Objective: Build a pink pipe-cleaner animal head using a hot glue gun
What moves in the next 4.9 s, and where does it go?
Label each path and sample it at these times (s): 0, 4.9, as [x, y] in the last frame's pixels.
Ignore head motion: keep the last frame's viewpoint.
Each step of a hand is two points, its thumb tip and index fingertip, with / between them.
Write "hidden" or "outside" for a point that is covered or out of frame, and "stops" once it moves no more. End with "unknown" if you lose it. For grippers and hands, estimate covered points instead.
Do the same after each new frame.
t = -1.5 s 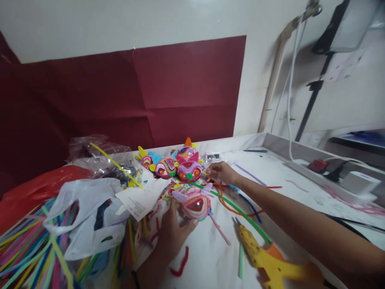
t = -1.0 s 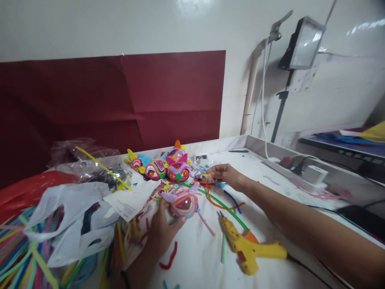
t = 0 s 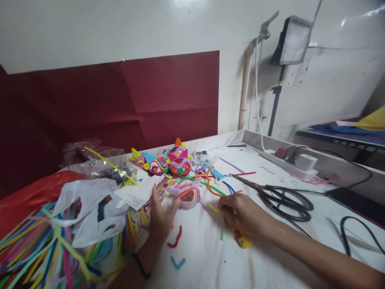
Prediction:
short yellow pipe cleaner: [214, 209] [217, 234]
left hand: [174, 198]/[156, 184] [214, 240]/[212, 258]
right hand: [228, 211]/[224, 219] [231, 231]/[225, 231]

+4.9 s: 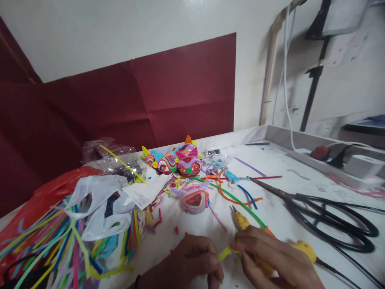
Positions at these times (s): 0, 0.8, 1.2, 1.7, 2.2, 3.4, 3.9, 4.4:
short yellow pipe cleaner: [225, 253] [215, 228] [212, 224] [215, 229] [214, 226] [183, 220] [180, 222] [176, 224]
long green pipe cleaner: [242, 205] [249, 211] [246, 209] [248, 204] [265, 172] [330, 161] [221, 236] [217, 267]
orange pipe cleaner: [226, 197] [226, 197] [226, 197] [226, 197] [230, 177] [228, 193] stops
left hand: [220, 260]/[217, 280] [214, 248]/[208, 255] [211, 242]/[204, 252] [211, 242]/[202, 254] [208, 241]/[204, 250] [175, 224]/[175, 231] [219, 220]/[222, 228] [224, 263]/outside
right hand: [244, 253]/[234, 252] [226, 196]/[228, 191] [227, 198]/[227, 192] [227, 193]/[227, 187] [246, 170]/[249, 170] [305, 152]/[291, 148] [245, 281]/[225, 281] [250, 229]/[231, 221]

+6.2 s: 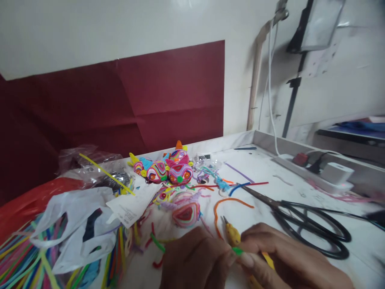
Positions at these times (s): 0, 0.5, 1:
long green pipe cleaner: [237, 251] [240, 266] [241, 273]
left hand: [222, 246]/[228, 261] [227, 268]/outside [225, 265]/[231, 282]

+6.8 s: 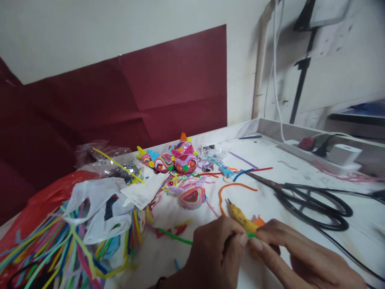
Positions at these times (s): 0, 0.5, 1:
long green pipe cleaner: [251, 236] [238, 220] [234, 229]
left hand: [242, 237]/[244, 247] [232, 217]/[232, 228] [230, 229]/[238, 234]

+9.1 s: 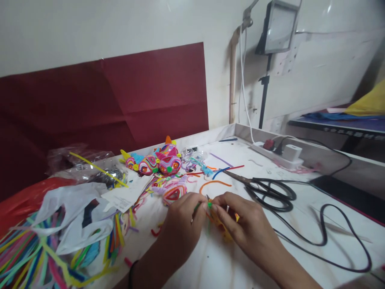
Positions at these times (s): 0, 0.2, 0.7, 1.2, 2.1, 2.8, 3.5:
long green pipe cleaner: [209, 206] [209, 203] [206, 199] [204, 199] [205, 197] [213, 208] [213, 201]
left hand: [202, 203]/[208, 208] [202, 201]/[207, 206] [202, 196]/[202, 202] [198, 196]/[200, 203] [200, 198]/[203, 204] [206, 205]/[212, 212] [208, 202]/[211, 207]
right hand: [216, 204]/[215, 213] [212, 202]/[213, 212] [206, 196]/[207, 202] [208, 198]/[204, 193] [205, 196]/[206, 198] [219, 208]/[216, 217] [213, 201]/[213, 205]

